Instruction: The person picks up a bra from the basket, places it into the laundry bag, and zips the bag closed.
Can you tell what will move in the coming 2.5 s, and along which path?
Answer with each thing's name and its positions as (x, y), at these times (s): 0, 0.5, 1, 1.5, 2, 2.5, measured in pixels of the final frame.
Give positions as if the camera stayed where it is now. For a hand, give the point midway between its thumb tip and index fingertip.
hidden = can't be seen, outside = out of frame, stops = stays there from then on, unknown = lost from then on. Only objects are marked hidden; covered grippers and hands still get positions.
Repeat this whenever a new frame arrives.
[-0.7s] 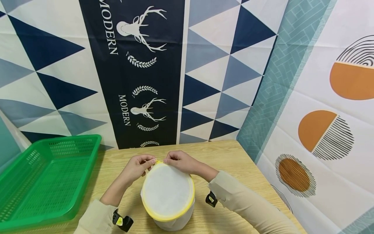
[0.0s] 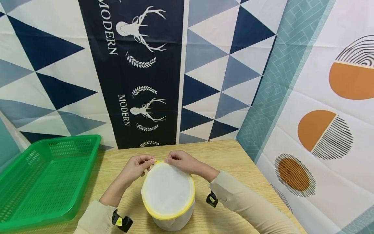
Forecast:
left hand: (161, 160) (160, 161) (161, 160) (151, 175) (150, 173) unknown
right hand: (173, 163) (175, 163) (176, 162) (180, 159) (181, 155) unknown

